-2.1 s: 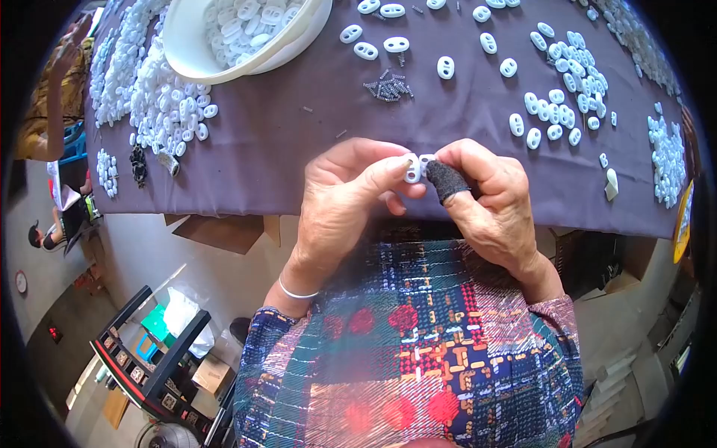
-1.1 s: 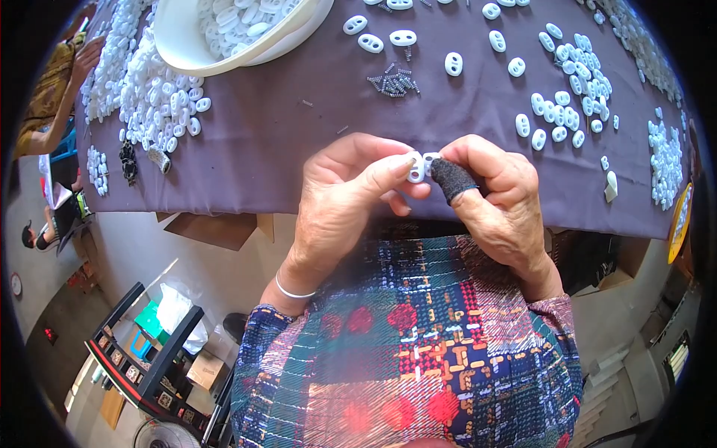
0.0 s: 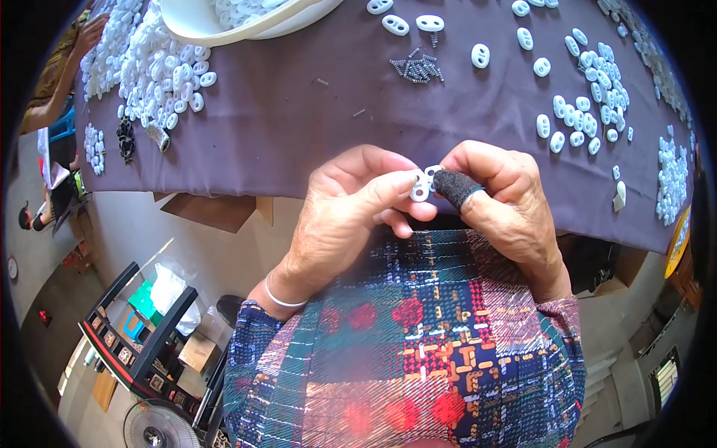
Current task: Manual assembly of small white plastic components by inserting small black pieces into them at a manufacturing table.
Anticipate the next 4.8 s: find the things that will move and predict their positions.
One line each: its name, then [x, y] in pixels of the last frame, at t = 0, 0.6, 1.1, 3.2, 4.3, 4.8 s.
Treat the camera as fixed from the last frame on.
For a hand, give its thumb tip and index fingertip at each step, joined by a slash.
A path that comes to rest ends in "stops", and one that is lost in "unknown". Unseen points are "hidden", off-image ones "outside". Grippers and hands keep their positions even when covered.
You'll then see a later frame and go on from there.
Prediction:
white oval two-hole plastic shell: [420, 187] [419, 189] [425, 198] [464, 228] [445, 194] [444, 173]
small white plastic insert with spring: [432, 175] [433, 179] [439, 188] [472, 217] [454, 180] [462, 175]
left hand: [401, 171]/[411, 168] [404, 176]/[413, 173] [414, 185]/[419, 182] [452, 214]/[456, 219] [437, 186]/[437, 184] [431, 165]/[437, 162]
right hand: [458, 191]/[445, 184] [452, 194]/[449, 189] [462, 206]/[455, 200] [506, 234]/[485, 226] [466, 203]/[463, 191] [467, 195]/[455, 168]

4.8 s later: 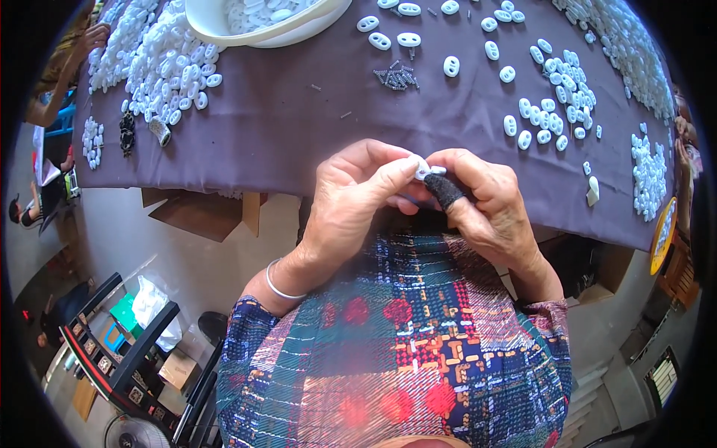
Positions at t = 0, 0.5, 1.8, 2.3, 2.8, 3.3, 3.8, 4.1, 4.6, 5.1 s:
white oval two-hole plastic shell: [420, 168] [410, 132] [406, 112] [406, 112] [406, 112] [406, 112] [419, 122] [412, 148] [409, 165] [410, 169]
small white plastic insert with spring: [437, 171] [447, 153] [425, 148] [423, 148] [428, 152] [453, 148] [461, 152] [451, 155] [438, 162] [434, 166]
left hand: [409, 161]/[415, 160] [407, 138]/[404, 125] [410, 154]/[403, 152] [404, 144]/[403, 146] [417, 155]/[405, 155] [387, 120]/[373, 112] [413, 125]/[413, 109] [399, 141]/[406, 131] [399, 161]/[402, 153] [398, 162]/[400, 153]
right hand: [443, 190]/[430, 166] [453, 157]/[433, 162] [430, 162]/[423, 158] [429, 156]/[422, 158] [432, 159]/[424, 166] [453, 158]/[445, 162] [465, 162]/[457, 159] [453, 170]/[449, 164] [443, 178]/[440, 171] [439, 181]/[438, 175]

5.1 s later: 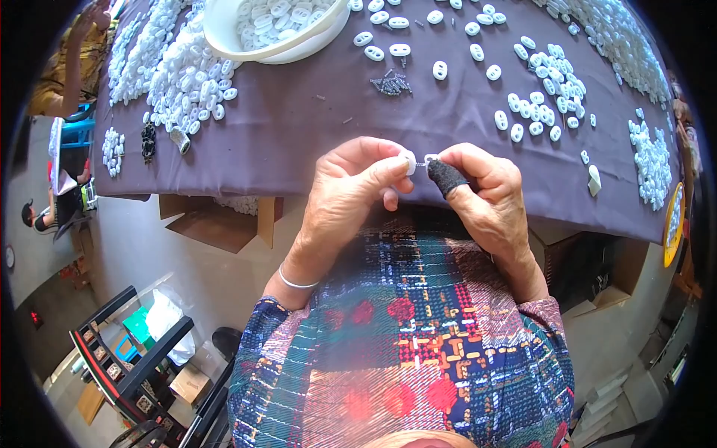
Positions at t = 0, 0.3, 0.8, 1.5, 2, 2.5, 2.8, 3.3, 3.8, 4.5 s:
white oval two-hole plastic shell: [408, 164] [413, 170] [414, 169] [410, 168] [408, 163] [402, 148] [411, 153] [419, 156] [416, 162] [412, 168]
small white plastic insert with spring: [431, 161] [426, 163] [423, 164] [419, 164] [418, 160] [411, 144] [417, 147] hidden hidden hidden
left hand: [397, 159]/[399, 152] [405, 169]/[405, 160] [404, 169]/[404, 160] [402, 168]/[400, 160] [402, 165]/[401, 158] [392, 145]/[393, 143] [395, 148]/[399, 147] [406, 154]/[407, 155] [407, 162]/[409, 158] [404, 164]/[404, 162]
right hand: [437, 175]/[436, 170] [435, 178]/[431, 174] [434, 176]/[426, 172] [435, 179]/[425, 176] [435, 181]/[421, 172] [410, 177]/[416, 138] [411, 178]/[419, 137] [421, 183]/[429, 146] [418, 186]/[429, 164] [413, 192]/[424, 171]

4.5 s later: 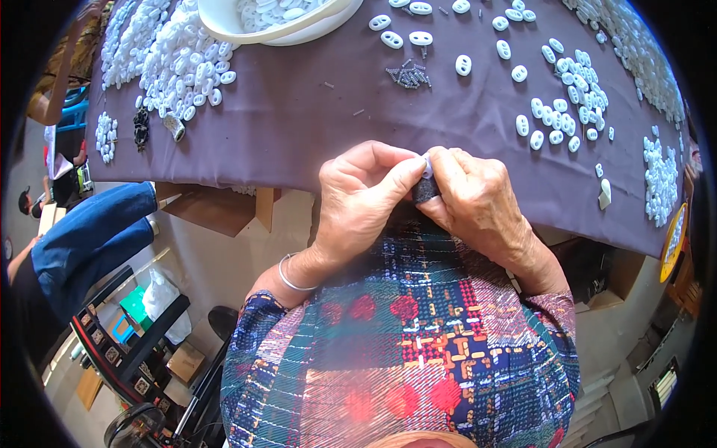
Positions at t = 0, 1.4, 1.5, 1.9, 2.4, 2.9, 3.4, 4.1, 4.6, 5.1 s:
white oval two-hole plastic shell: [426, 168] [421, 165] [423, 163] [421, 161] [422, 161] [422, 168] [433, 156] [426, 127] [420, 107] [420, 107]
small white plastic insert with spring: hidden hidden hidden hidden hidden [428, 156] [461, 140] [472, 133] [450, 144] [588, 149]
left hand: [418, 164]/[418, 160] [414, 162]/[413, 158] [414, 162]/[413, 157] [414, 160]/[413, 155] [411, 158]/[410, 153] [415, 161]/[417, 159] [429, 149]/[428, 146] [449, 138]/[443, 127] [439, 149]/[432, 144] [519, 143]/[518, 126]
right hand: [424, 191]/[437, 171] [415, 188]/[426, 164] [416, 188]/[427, 161] [416, 184]/[427, 162] [416, 180]/[424, 150] [443, 169]/[431, 155] [473, 147]/[465, 143] [480, 137]/[472, 135] [463, 167]/[455, 144] [594, 160]/[588, 145]

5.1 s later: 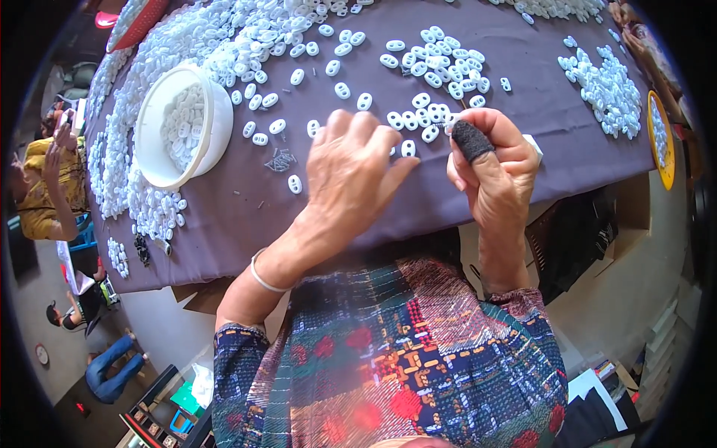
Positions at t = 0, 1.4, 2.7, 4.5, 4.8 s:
small white plastic insert with spring: [451, 127] [392, 171] [348, 197] [337, 197] hidden
white oval two-hole plastic shell: [408, 149] [357, 184] [336, 206] [332, 206] [338, 205]
left hand: [400, 161]/[388, 147] [358, 188]/[352, 176] [335, 209]/[329, 198] [322, 207]/[323, 202] [329, 208]/[332, 205]
right hand: [460, 134]/[453, 122] [399, 184]/[395, 171] [362, 207]/[355, 198] [348, 219]/[338, 186] [360, 218]/[349, 192]

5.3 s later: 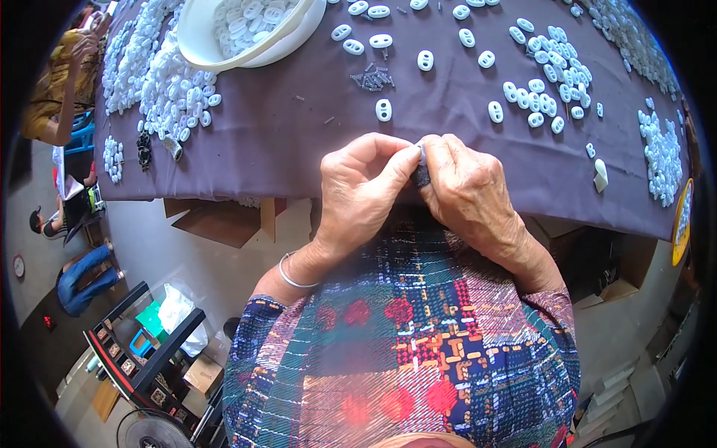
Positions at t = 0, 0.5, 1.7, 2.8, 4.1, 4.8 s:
small white plastic insert with spring: hidden hidden hidden [428, 147] [431, 154] [465, 125]
white oval two-hole plastic shell: [421, 156] [419, 158] hidden [420, 156] [415, 107] [415, 107]
left hand: [414, 152]/[415, 150] [414, 154]/[413, 154] [420, 160]/[419, 158] [413, 152]/[414, 154] [420, 164]/[410, 159] [412, 112]/[397, 99]
right hand: [430, 171]/[429, 153] [431, 179]/[427, 157] [431, 179]/[434, 162] [442, 158]/[431, 151] [444, 169]/[432, 160] [466, 140]/[460, 133]

